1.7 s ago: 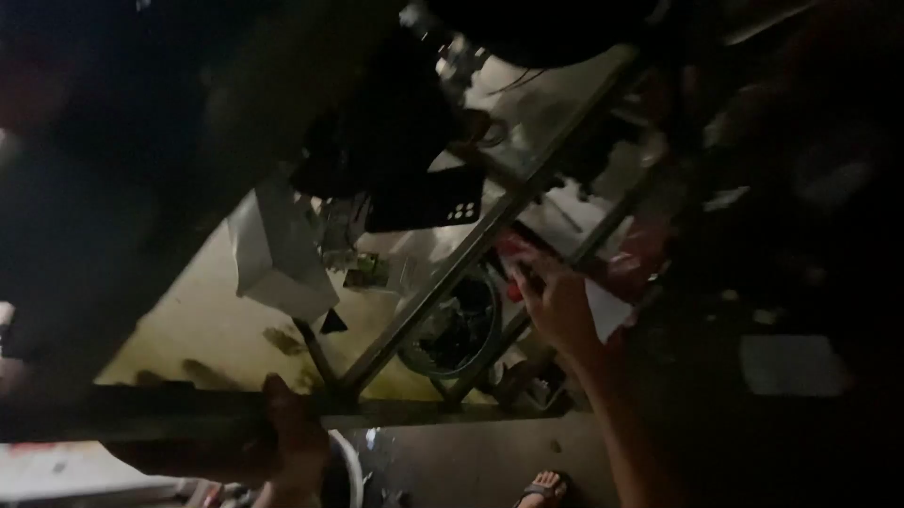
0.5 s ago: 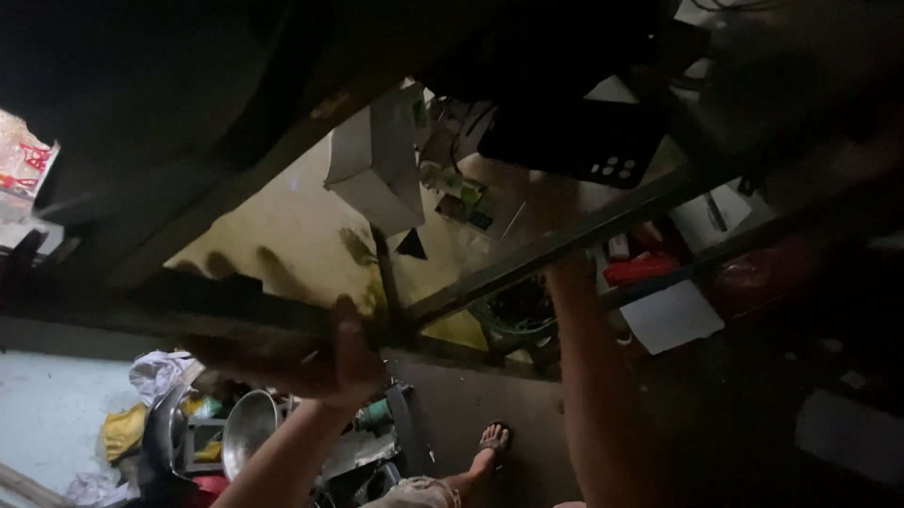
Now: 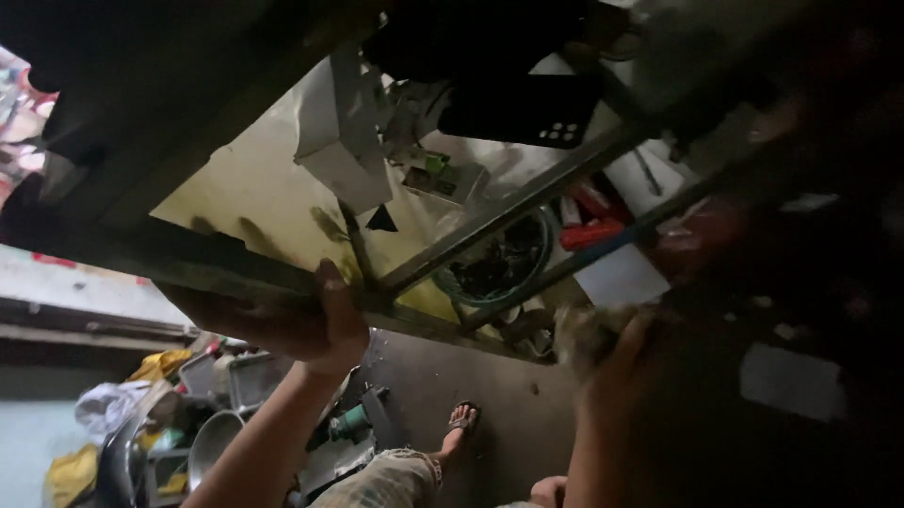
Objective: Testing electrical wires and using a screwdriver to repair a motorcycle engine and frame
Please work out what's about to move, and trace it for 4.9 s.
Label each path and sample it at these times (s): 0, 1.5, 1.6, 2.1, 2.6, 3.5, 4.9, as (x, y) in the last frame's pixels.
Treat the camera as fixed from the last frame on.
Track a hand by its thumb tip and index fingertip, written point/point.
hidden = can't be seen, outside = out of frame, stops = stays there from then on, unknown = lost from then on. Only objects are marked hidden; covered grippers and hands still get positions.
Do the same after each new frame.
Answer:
crumpled printed plastic parts bag: (583, 336) (187, 226) (196, 202) (197, 91) (211, 51) outside outside
left hand: (333, 266)/(294, 280) (139, 240)/(143, 240) (151, 212)/(156, 213) (160, 95)/(163, 94) (182, 50)/(178, 49) outside outside
right hand: (592, 304)/(632, 304) (224, 222)/(232, 223) (230, 204)/(235, 207) (211, 105)/(230, 97) (225, 66)/(238, 61) outside outside

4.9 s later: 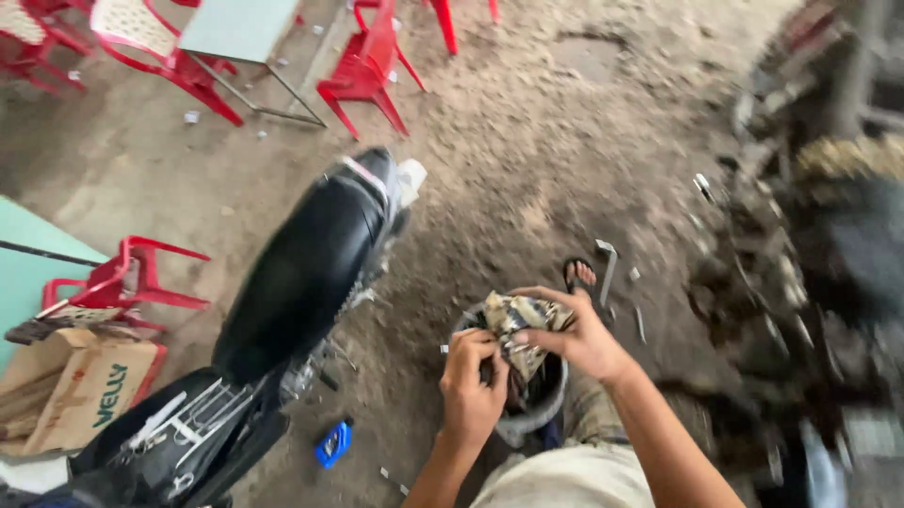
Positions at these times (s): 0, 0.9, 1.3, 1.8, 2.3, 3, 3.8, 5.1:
crumpled printed plastic parts bag: (520, 325) outside outside outside (877, 23) outside outside (895, 22)
left hand: (498, 351)/(497, 354) outside outside outside outside outside outside outside
right hand: (517, 341)/(516, 297) outside outside outside/(754, 14) (870, 29)/(843, 61) (899, 59)/(890, 63) outside/(892, 38) (862, 27)/(854, 43)

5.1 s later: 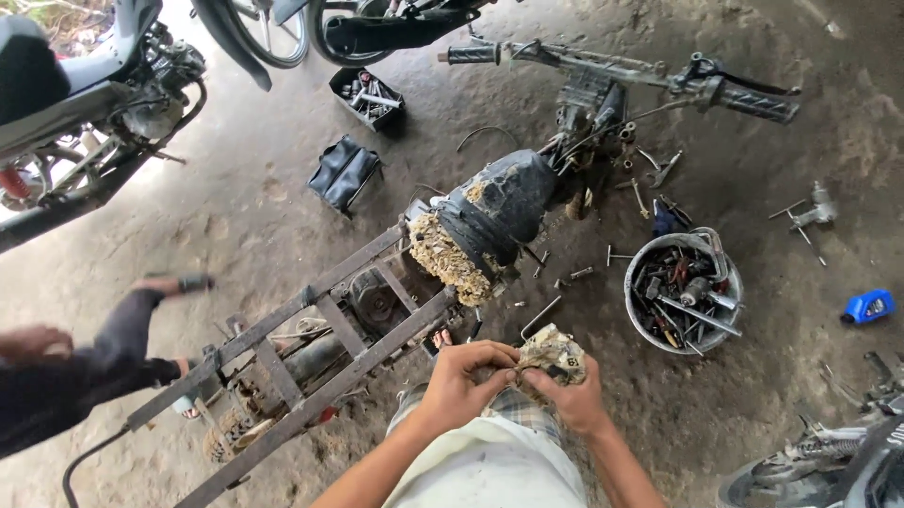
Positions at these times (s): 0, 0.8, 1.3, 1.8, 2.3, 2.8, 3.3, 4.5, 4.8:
crumpled printed plastic parts bag: (552, 356) (567, 367) (555, 358) (551, 337) (541, 334) (534, 329) (519, 321) (442, 275) (454, 249)
left hand: (515, 372)/(514, 375) (525, 380)/(531, 381) (519, 359)/(522, 357) (525, 358)/(531, 344) (527, 366)/(528, 338) (509, 342)/(507, 338) (493, 334)/(488, 338) (412, 298)/(399, 286) (426, 259)/(420, 246)
right hand: (525, 374)/(527, 364) (537, 385)/(545, 362) (537, 364)/(540, 356) (558, 327)/(548, 330) (542, 323)/(553, 343) (528, 337)/(569, 340) (515, 322)/(542, 339) (427, 283)/(475, 283) (444, 259)/(441, 257)

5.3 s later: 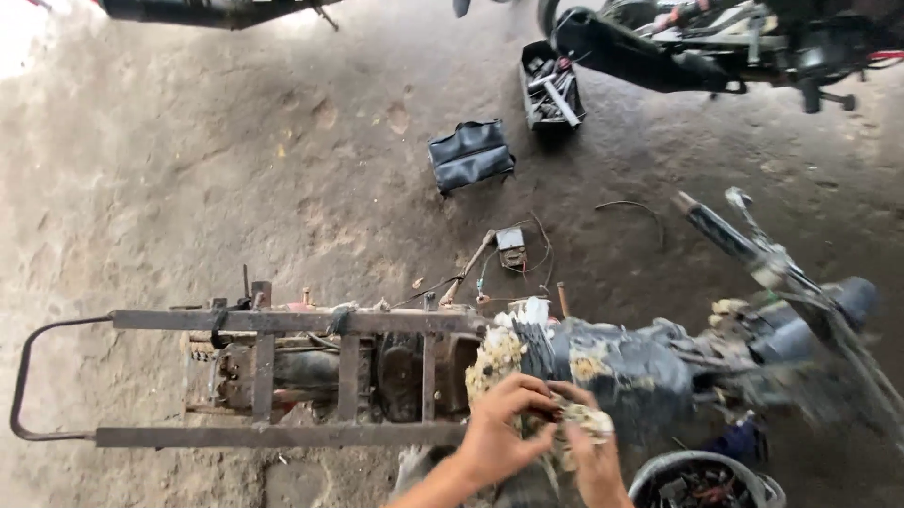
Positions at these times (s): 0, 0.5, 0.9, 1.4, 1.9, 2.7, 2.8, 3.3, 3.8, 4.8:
crumpled printed plastic parts bag: (582, 423) (564, 237) (500, 228) (500, 237) (499, 241) (494, 261) (496, 265) (495, 272) (484, 263) (479, 266)
thin black wire with small connector: hidden hidden hidden hidden (465, 287) (481, 285) (481, 285) (488, 289) hidden hidden
left hand: (552, 420)/(556, 405) (492, 248)/(495, 235) (447, 290)/(449, 286) (442, 318)/(458, 309) (466, 294)/(472, 285) (481, 291)/(477, 286) (482, 292)/(478, 288) (488, 296)/(483, 292) (490, 293)/(483, 290) (482, 286)/(478, 292)
right hand: (564, 417)/(554, 384) (544, 236)/(540, 233) (488, 226)/(482, 227) (490, 240)/(488, 239) (486, 245)/(487, 246) (478, 246)/(488, 267) (487, 253)/(491, 269) (481, 265)/(486, 275) (467, 258)/(480, 267) (464, 265)/(470, 261)

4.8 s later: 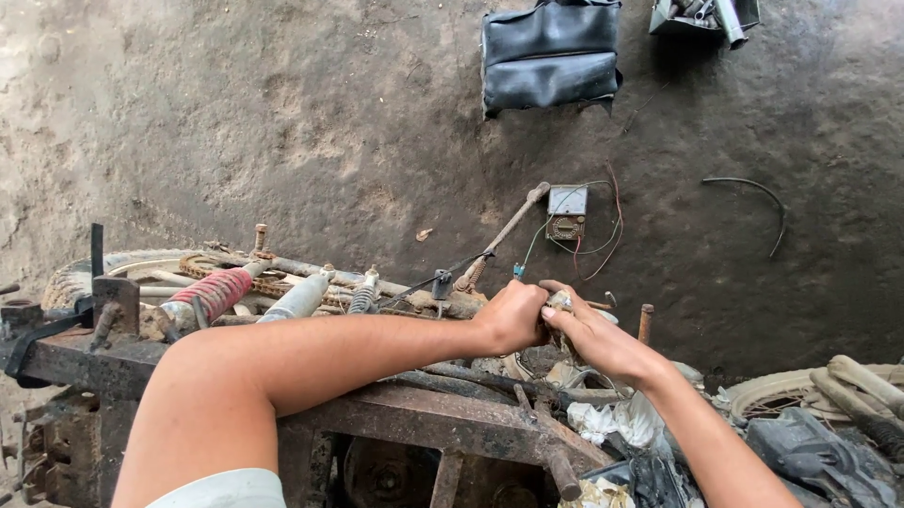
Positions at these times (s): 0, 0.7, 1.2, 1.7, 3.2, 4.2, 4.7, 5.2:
left hand: (546, 324)/(534, 326) (541, 326)/(532, 326) (544, 325)/(535, 328) (550, 334)/(538, 325) (549, 323)/(537, 314) (543, 318)/(532, 315) (536, 315)/(535, 302) (532, 323)/(545, 296)
right hand: (537, 305)/(538, 278) (543, 306)/(540, 270) (545, 313)/(546, 274) (558, 313)/(553, 274) (563, 322)/(564, 287) (548, 335)/(553, 291) (548, 338)/(544, 289) (547, 337)/(549, 301)

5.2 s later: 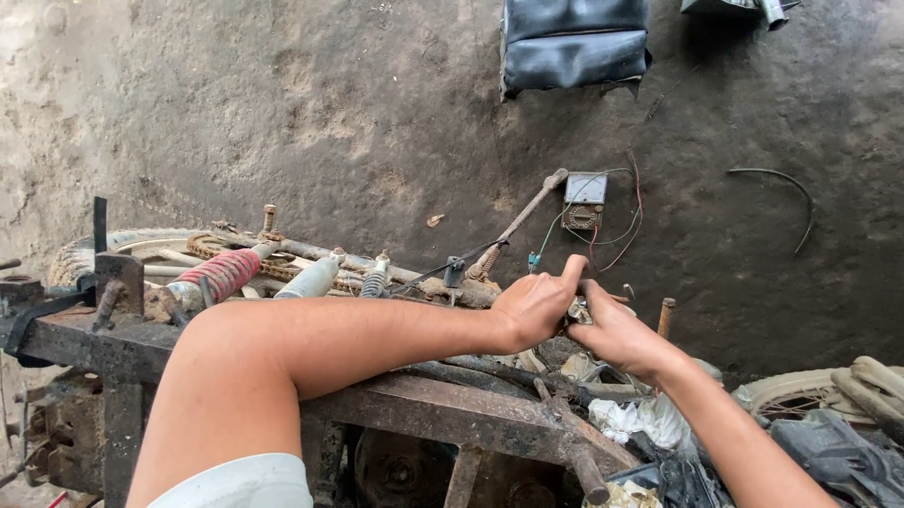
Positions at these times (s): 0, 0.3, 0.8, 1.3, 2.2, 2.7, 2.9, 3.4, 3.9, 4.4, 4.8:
crumpled printed plastic parts bag: (578, 310) (574, 315) (573, 317) (581, 309) (598, 308) (588, 306) (585, 306) (600, 303) (592, 295) stops
left hand: (552, 316)/(566, 287) (548, 317)/(576, 278) (553, 318)/(591, 255) (554, 317)/(597, 253) (560, 316)/(565, 308) (562, 324)/(564, 315) (563, 327)/(564, 320) (557, 322)/(558, 316) (560, 321)/(563, 312) stops
right hand: (566, 330)/(569, 293) (572, 331)/(568, 298) (575, 334)/(565, 298) (567, 320)/(569, 325) (599, 306)/(609, 308) (577, 316)/(586, 320) (578, 316)/(588, 320) (587, 288)/(585, 300) (591, 306)/(583, 302) (598, 306)/(588, 293) (599, 303)/(600, 285)

